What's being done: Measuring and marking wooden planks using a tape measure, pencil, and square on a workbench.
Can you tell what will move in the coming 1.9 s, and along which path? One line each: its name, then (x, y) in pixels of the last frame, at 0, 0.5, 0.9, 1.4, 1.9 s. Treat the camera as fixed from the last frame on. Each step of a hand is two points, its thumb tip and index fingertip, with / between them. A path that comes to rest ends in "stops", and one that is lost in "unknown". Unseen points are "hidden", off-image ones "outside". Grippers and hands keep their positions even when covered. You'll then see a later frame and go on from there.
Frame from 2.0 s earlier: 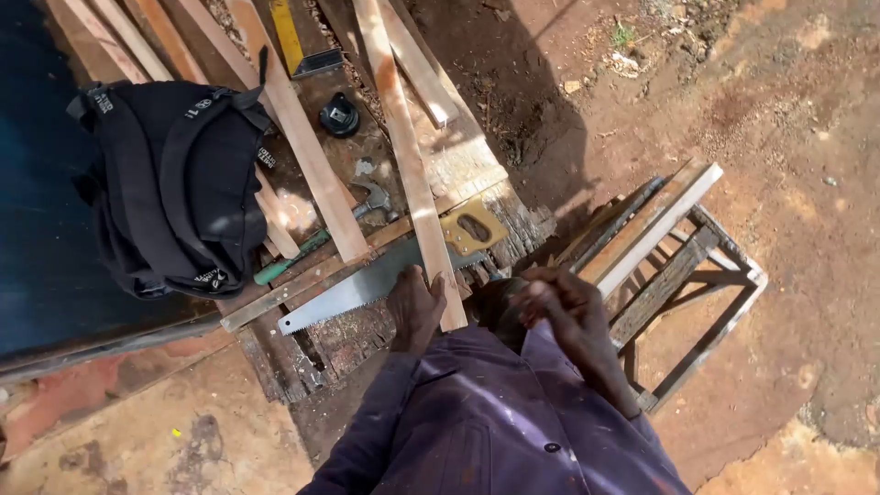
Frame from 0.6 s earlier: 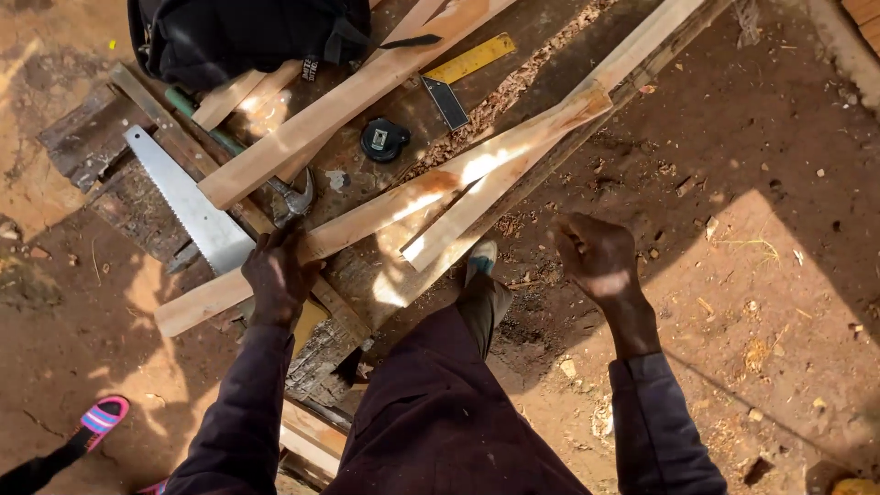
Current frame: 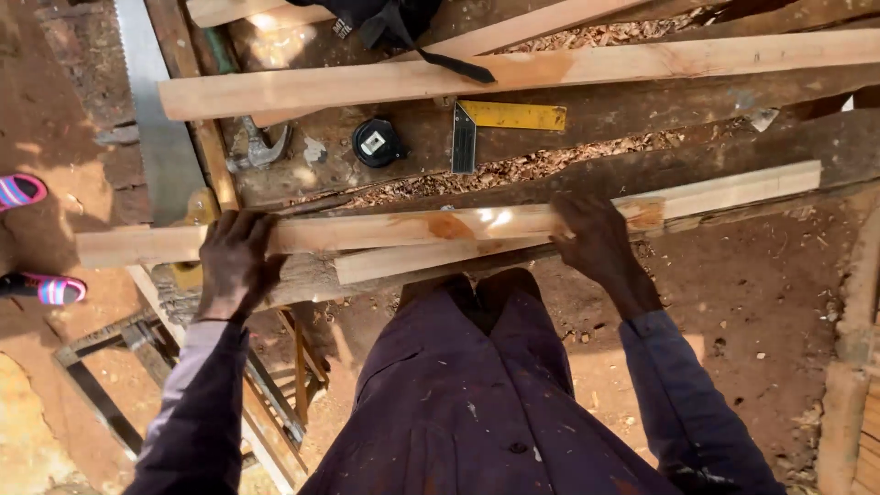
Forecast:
wooden plank with orange knot: (378, 230) (527, 237) (514, 238) stops
yellow try square with black handle: (498, 117) (498, 117) (498, 117) (500, 150) (568, 286)
left hand: (277, 254)/(277, 221) (447, 265)/(434, 245) (473, 266)/(442, 235) (469, 195)/(456, 189) (663, 334)/(664, 312)
right hand: (553, 236)/(550, 203) (683, 219)/(677, 188) (688, 221)/(675, 188) (690, 214)/(698, 177) (634, 291)/(627, 288)

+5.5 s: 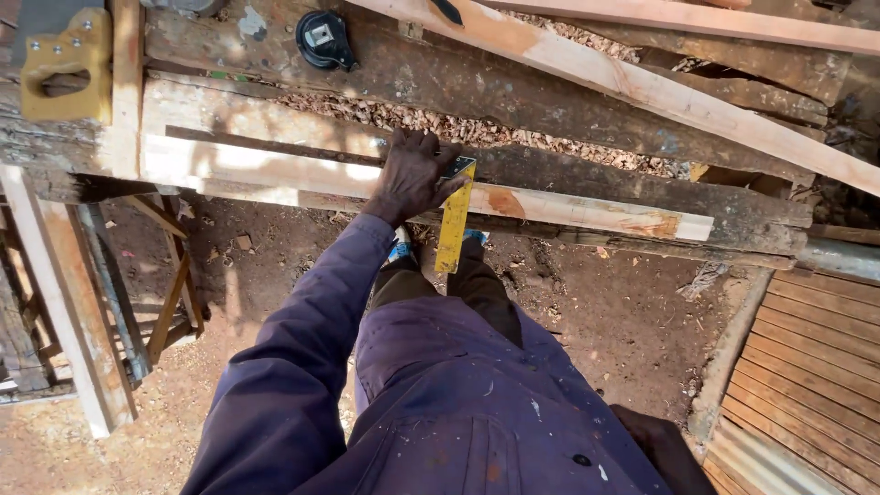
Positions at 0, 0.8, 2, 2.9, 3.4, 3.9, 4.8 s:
red pencil: hidden (544, 270) (486, 200) (508, 221) (500, 225) (498, 212) (494, 207)

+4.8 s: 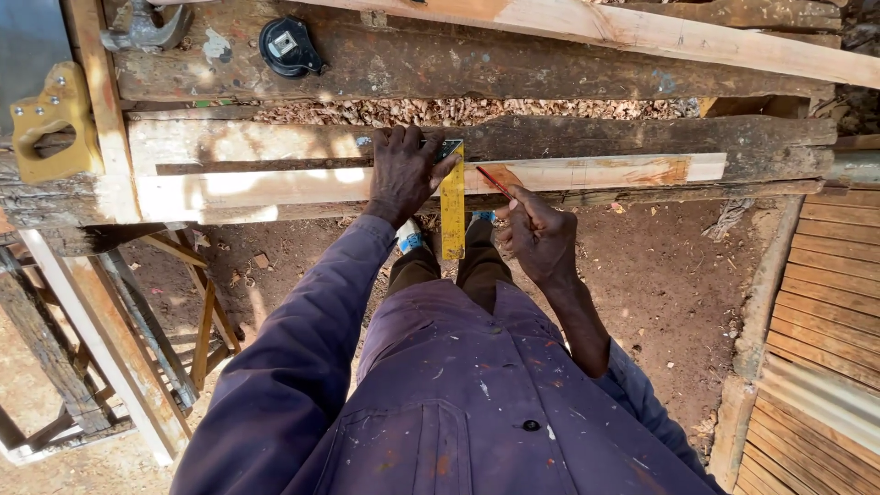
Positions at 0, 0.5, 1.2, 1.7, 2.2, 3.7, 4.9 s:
wooden plank with orange knot: (413, 183) (413, 183) (413, 183) (413, 183) (413, 183) (646, 29) (432, 149)
yellow try square with black handle: (452, 193) (452, 191) (455, 190) (455, 189) (370, 74) (416, 50) (416, 50)
red pencil: (496, 184) (483, 184) (501, 184) (522, 282) (583, 269) (857, 72) (659, 139)
left hand: (461, 157)/(439, 137) (460, 156)/(438, 137) (461, 155)/(438, 136) (459, 158)/(436, 140) (333, 71)/(340, 95) (571, 148)/(523, 131) (469, 138)/(475, 147)
right hand: (518, 204)/(510, 187) (501, 203)/(493, 185) (516, 206)/(504, 192) (537, 282)/(525, 283) (611, 274)/(607, 268) (768, 57)/(804, 30) (652, 162)/(645, 142)

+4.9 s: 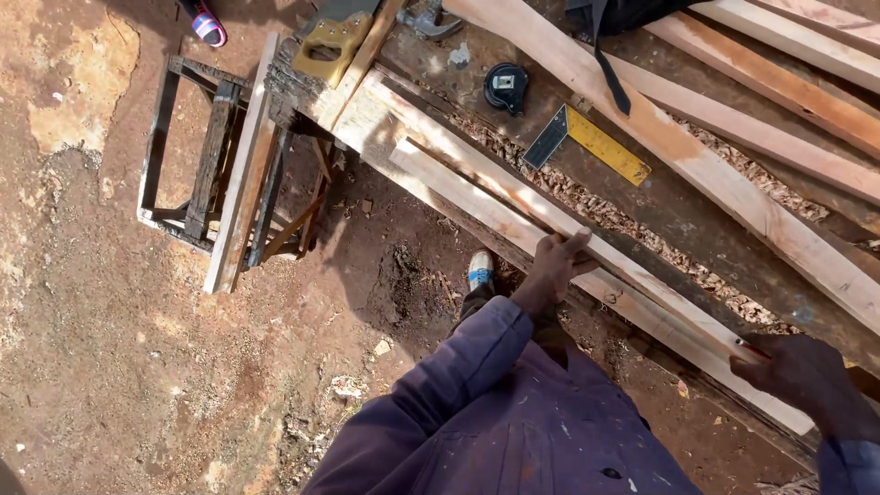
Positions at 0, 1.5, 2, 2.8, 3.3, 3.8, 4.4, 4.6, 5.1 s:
wooden plank with orange knot: (553, 219) (529, 167) stops
pale wooden plank: (594, 283) (523, 225) (504, 208) (577, 259) (583, 260) (537, 248) (555, 261) (567, 264) (578, 274)
red pencil: (756, 349) hidden hidden (565, 315) (389, 245) (341, 277) (351, 279) (356, 273) (461, 212)
left hand: (586, 230)/(586, 240) (514, 241)/(501, 247) (441, 177)/(434, 137) (393, 157)/(410, 126) (383, 151)/(401, 120) (381, 169)/(398, 154) (379, 168)/(394, 155) (378, 161)/(393, 148) (388, 168)/(399, 139)

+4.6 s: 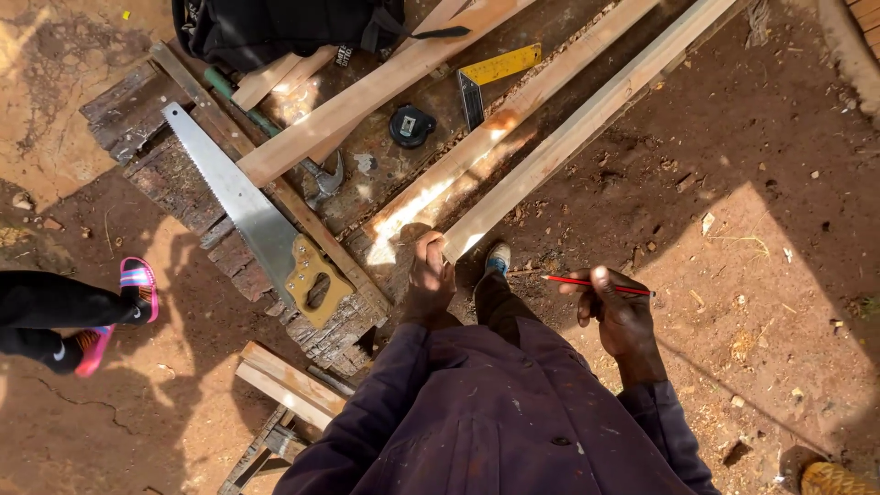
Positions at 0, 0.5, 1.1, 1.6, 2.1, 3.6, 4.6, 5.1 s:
pale wooden plank: (584, 121) (604, 106) (520, 161) (530, 136) (530, 125) (533, 115) (539, 144) (557, 139)
red pencil: (597, 285) (559, 173) (435, 187) (421, 207) (426, 223) (429, 225) (353, 173) (336, 200)
left hand: (448, 267)/(446, 246) (456, 260)/(437, 239) (462, 245)/(447, 247) (445, 252)/(442, 249) (449, 247)/(443, 249) (445, 240)/(453, 241) (414, 226)/(392, 242) (407, 209)/(377, 234)
right hand: (598, 270)/(574, 272) (533, 193)/(528, 196) (446, 219)/(441, 217) (436, 232)/(432, 227) (440, 243)/(440, 237) (444, 245)/(445, 239) (374, 206)/(371, 199) (360, 219)/(357, 215)

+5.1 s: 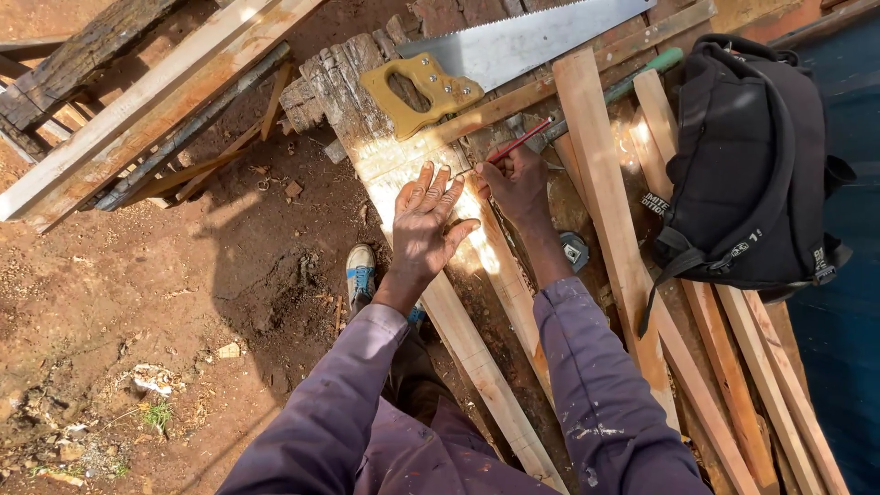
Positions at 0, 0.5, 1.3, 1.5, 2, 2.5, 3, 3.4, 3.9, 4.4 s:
wooden plank with orange knot: (523, 313) (523, 313) (523, 313) (523, 313) (523, 313) (523, 313) (523, 313) (523, 313) (523, 313) (580, 383)
red pencil: (514, 143) (515, 149) (575, 195) (586, 265) (566, 263) (566, 259) (650, 374) (626, 382) (658, 425) (681, 475)
left hand: (483, 226)/(463, 181) (484, 226)/(463, 180) (486, 227)/(466, 183) (485, 227)/(466, 184) (486, 232)/(468, 187) (487, 231)/(469, 186) (486, 230)/(471, 185) (526, 362)/(524, 330) (507, 411)/(510, 383) (520, 315)/(547, 308)
right hand: (484, 165)/(488, 163) (486, 167)/(491, 164) (528, 210)/(533, 209) (543, 274)/(548, 273) (533, 276)/(537, 274) (534, 277)/(538, 275) (604, 365)/(609, 366) (592, 386)/(594, 385) (617, 416)/(619, 415) (642, 456)/(644, 455)

